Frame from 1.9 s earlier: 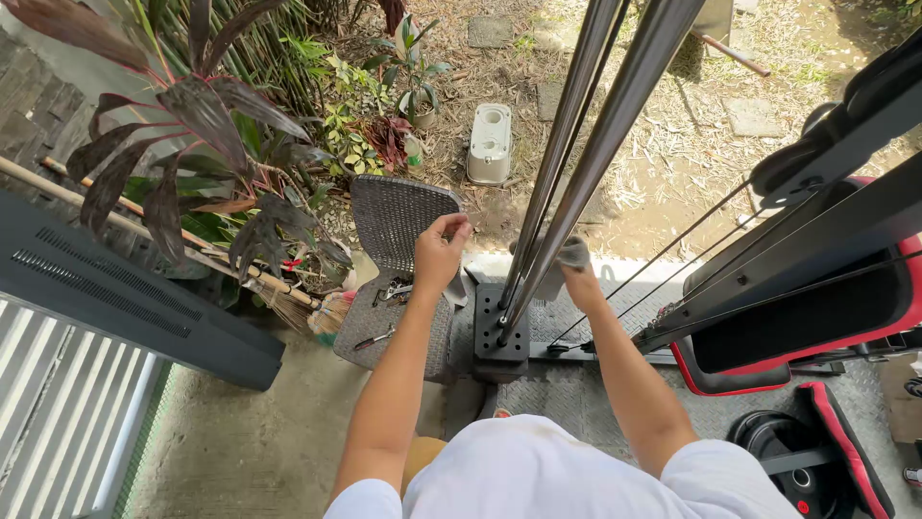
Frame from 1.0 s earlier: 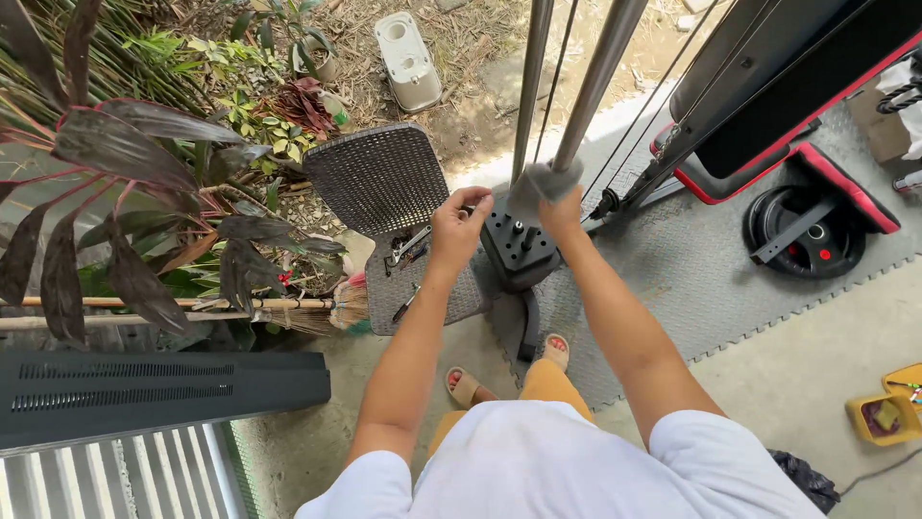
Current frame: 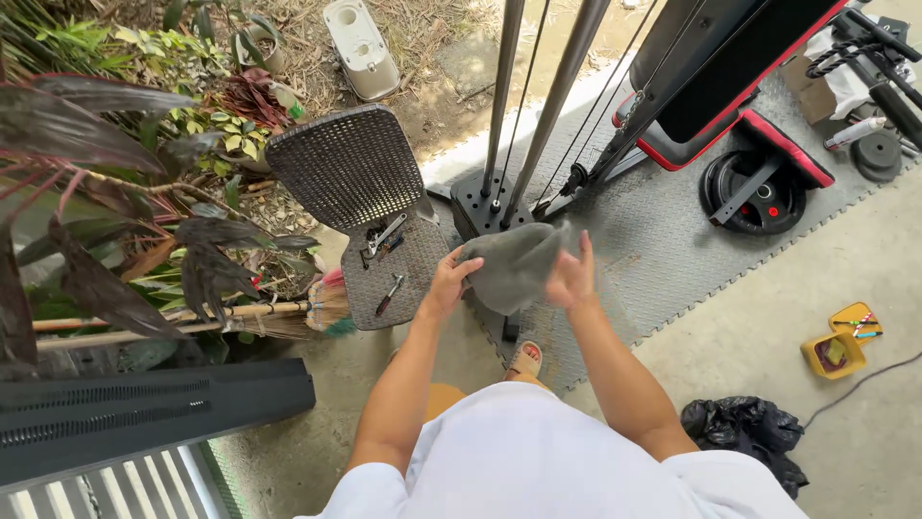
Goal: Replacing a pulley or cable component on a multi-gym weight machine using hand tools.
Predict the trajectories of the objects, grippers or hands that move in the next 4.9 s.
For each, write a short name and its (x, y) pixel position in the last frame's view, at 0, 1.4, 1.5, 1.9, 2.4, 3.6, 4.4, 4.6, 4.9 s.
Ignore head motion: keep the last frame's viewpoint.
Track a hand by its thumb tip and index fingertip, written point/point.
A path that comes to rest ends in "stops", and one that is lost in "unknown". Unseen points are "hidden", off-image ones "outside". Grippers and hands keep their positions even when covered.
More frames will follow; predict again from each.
gray cleaning cloth: (514, 264) (497, 292) (476, 305) (460, 310) (398, 216) (402, 224) stops
ratchet wrench with dark handle: (389, 294) (389, 294) (389, 294) (389, 294) (395, 282) (400, 275) (379, 283) stops
left hand: (480, 259)/(486, 246) (462, 280)/(456, 264) (446, 295)/(443, 281) (379, 324)/(375, 319) (414, 313)/(404, 303) (401, 293)/(385, 287) (362, 289)/(361, 278) (335, 321)/(334, 309) (284, 384)/(279, 374)
right hand: (581, 232)/(545, 228) (524, 280)/(501, 274) (492, 291)/(481, 286) (464, 311)/(467, 300) (417, 222)/(403, 207) (450, 253)/(455, 238) (371, 296)/(371, 292) (347, 323)/(347, 318) (292, 384)/(290, 381)

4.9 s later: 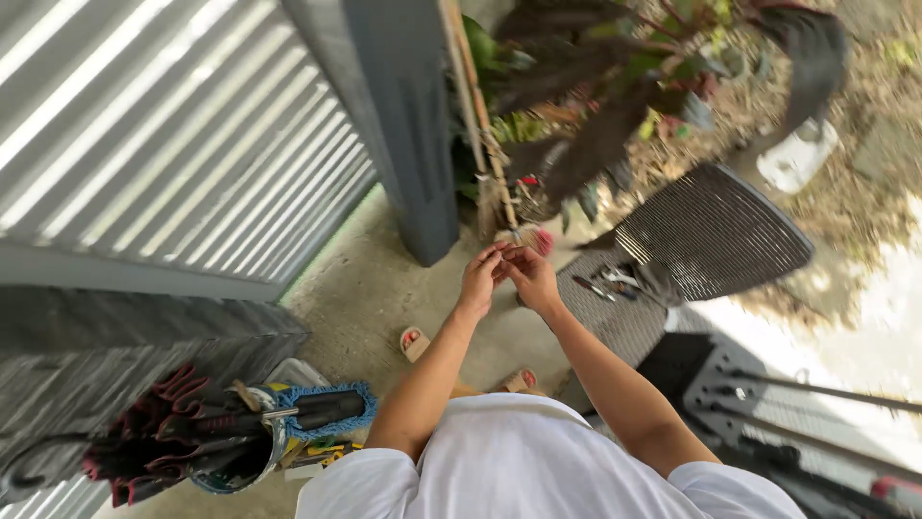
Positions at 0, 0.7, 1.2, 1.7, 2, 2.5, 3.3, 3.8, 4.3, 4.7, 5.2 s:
long dark gray vented metal cover panel: (396, 72) (396, 72) outside outside outside (406, 16) (565, 135) (689, 282) (787, 412) (894, 440) (915, 380)
left hand: (498, 251)/(504, 241) (373, 121)/(364, 113) outside outside outside (324, 11)/(336, 11) (491, 43)/(494, 61) (670, 199)/(665, 213) (822, 326)/(789, 327) outside/(901, 369) outside/(915, 346)
right hand: (502, 261)/(504, 257) (425, 142)/(420, 142) outside outside outside (435, 19)/(444, 23) (616, 177)/(592, 180) (788, 384)/(745, 355) outside/(864, 508) outside outside

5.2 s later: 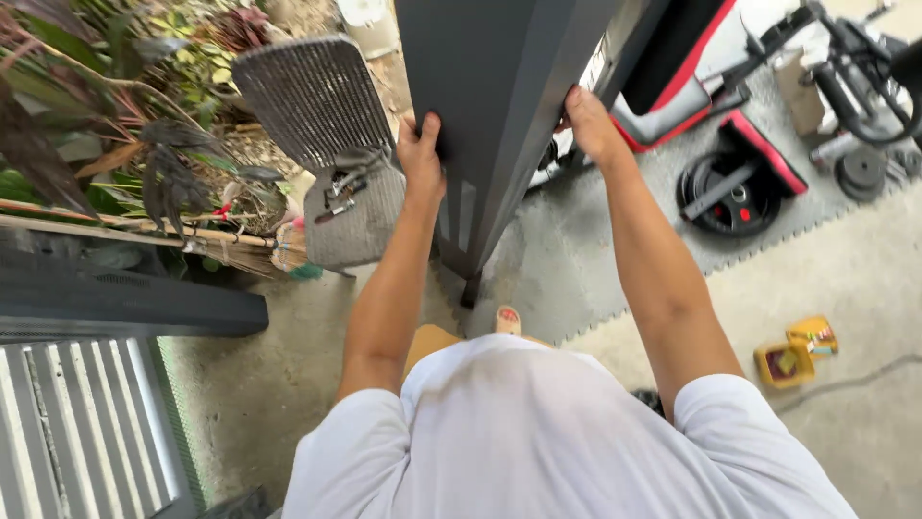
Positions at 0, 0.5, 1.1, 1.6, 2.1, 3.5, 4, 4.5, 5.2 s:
long dark gray vented metal cover panel: (497, 108) (494, 61) (496, 76) (498, 103) (494, 100) (488, 106) (482, 105) (486, 100) (474, 104)
left hand: (432, 117)/(428, 122) (440, 110)/(436, 115) (466, 121)/(455, 104) (486, 132)/(456, 115) (493, 129)/(462, 118) (496, 139)/(465, 144) (490, 141)/(463, 147) (492, 133)/(466, 139) (479, 127)/(452, 124)
right hand: (572, 85)/(549, 100) (567, 57)/(543, 71) (567, 56)/(557, 53) (559, 63)/(541, 60) (554, 44)/(522, 39) (515, 45)/(501, 57) (518, 48)/(494, 54) (515, 41)/(498, 46) (512, 37)/(489, 37)

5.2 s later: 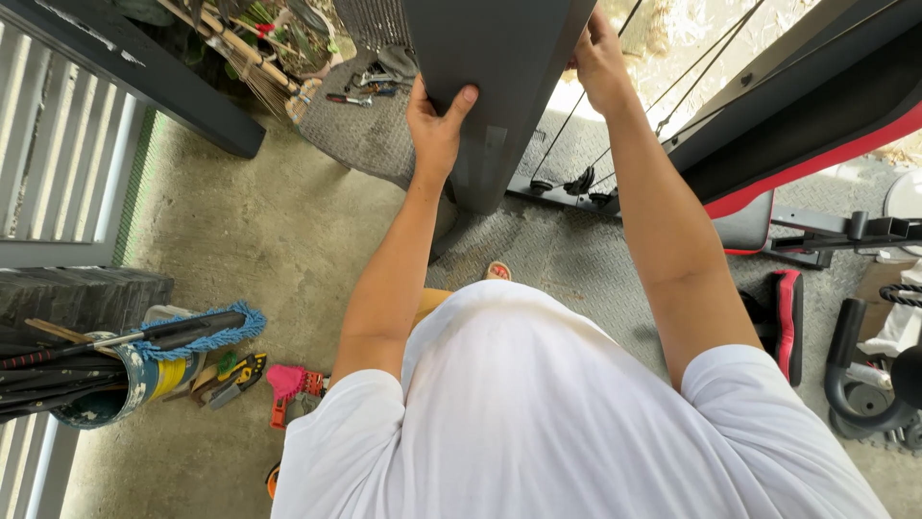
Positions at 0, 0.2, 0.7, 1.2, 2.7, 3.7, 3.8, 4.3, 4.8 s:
long dark gray vented metal cover panel: (493, 65) (495, 51) (486, 24) outside (521, 10) (538, 30) (539, 30) (537, 63) (538, 70)
left hand: (473, 90)/(454, 70) (468, 97)/(446, 86) (464, 97)/(446, 84) (461, 98)/(428, 75) (564, 123)/(464, 81) (518, 108)/(467, 72) (514, 106)/(465, 69) stops
right hand: (574, 22)/(559, 7) (573, 22)/outside (569, 28)/(561, 1) (548, 42)/(563, 7) (575, 73)/(604, 10) (565, 98)/(612, 32) (566, 99)/(614, 31) (573, 98)/(623, 23) (564, 112)/(620, 27)

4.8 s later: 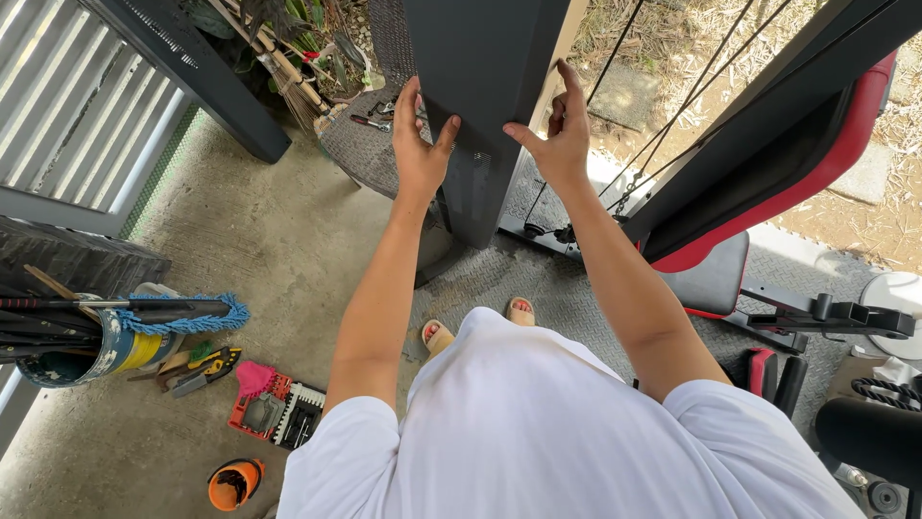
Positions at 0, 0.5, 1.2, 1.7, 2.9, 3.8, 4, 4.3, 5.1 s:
brown woven plastic chair: (377, 104) (377, 104) (377, 104) (377, 104) (377, 104) (377, 104) (397, 93) (404, 101) (372, 171)
long dark gray vented metal cover panel: (483, 87) (484, 91) (482, 97) (475, 95) (540, 192) (548, 218) (556, 210) (544, 198) (541, 198)
left hand: (455, 120)/(417, 78) (462, 125)/(426, 87) (463, 128)/(423, 84) (454, 145)/(417, 104) (384, 218)/(387, 206) (397, 196)/(387, 209) (392, 187)/(394, 203) (392, 194)/(398, 206) (356, 274)/(361, 277)
right hand: (501, 129)/(561, 62) (501, 145)/(549, 94) (495, 147)/(546, 90) (485, 149)/(532, 116) (475, 204)/(523, 230) (464, 215)/(504, 235) (477, 210)/(522, 239) (480, 198)/(532, 223) (497, 196)/(547, 219)

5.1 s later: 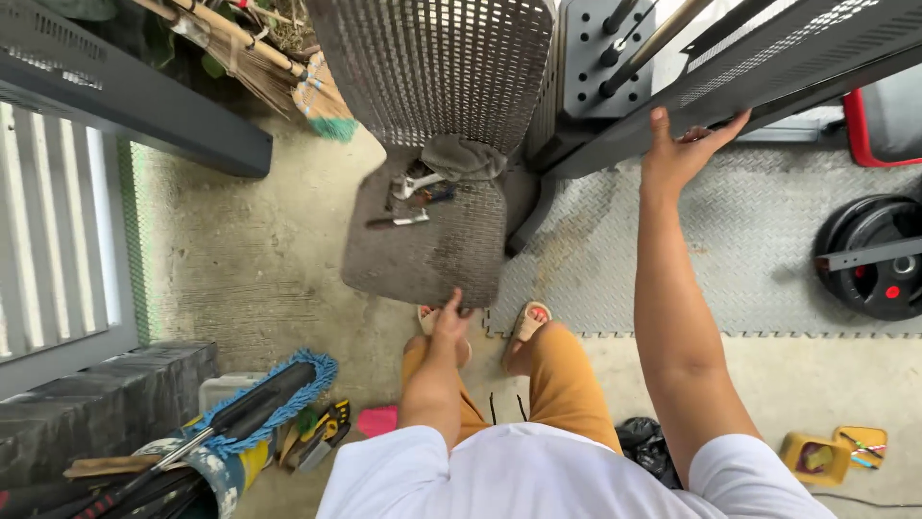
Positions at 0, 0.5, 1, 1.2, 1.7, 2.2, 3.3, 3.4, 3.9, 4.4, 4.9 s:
brown woven plastic chair: (439, 156) (449, 174) stops
silver adjustable wrench: (418, 183) (418, 183) (418, 183) (418, 183) (418, 183) (418, 183) (440, 194) (444, 203) (454, 217) stops
left hand: (458, 281)/(456, 275) (488, 268)/(482, 277) (435, 200)/(420, 187) (429, 196)/(427, 183) (411, 181)/(412, 171) (427, 191)/(419, 191) (431, 196)/(415, 192) (437, 206)/(416, 192) (444, 201)/(436, 196) (436, 204)/(435, 192) (419, 192)/(414, 198)
right hand: (651, 107)/(747, 107) (666, 100)/(758, 94) (673, 99)/(773, 93) (675, 96)/(774, 91) (678, 102)/(771, 98) (674, 100)/(773, 93) (681, 97)/(774, 98) (682, 96)/(779, 93) stops

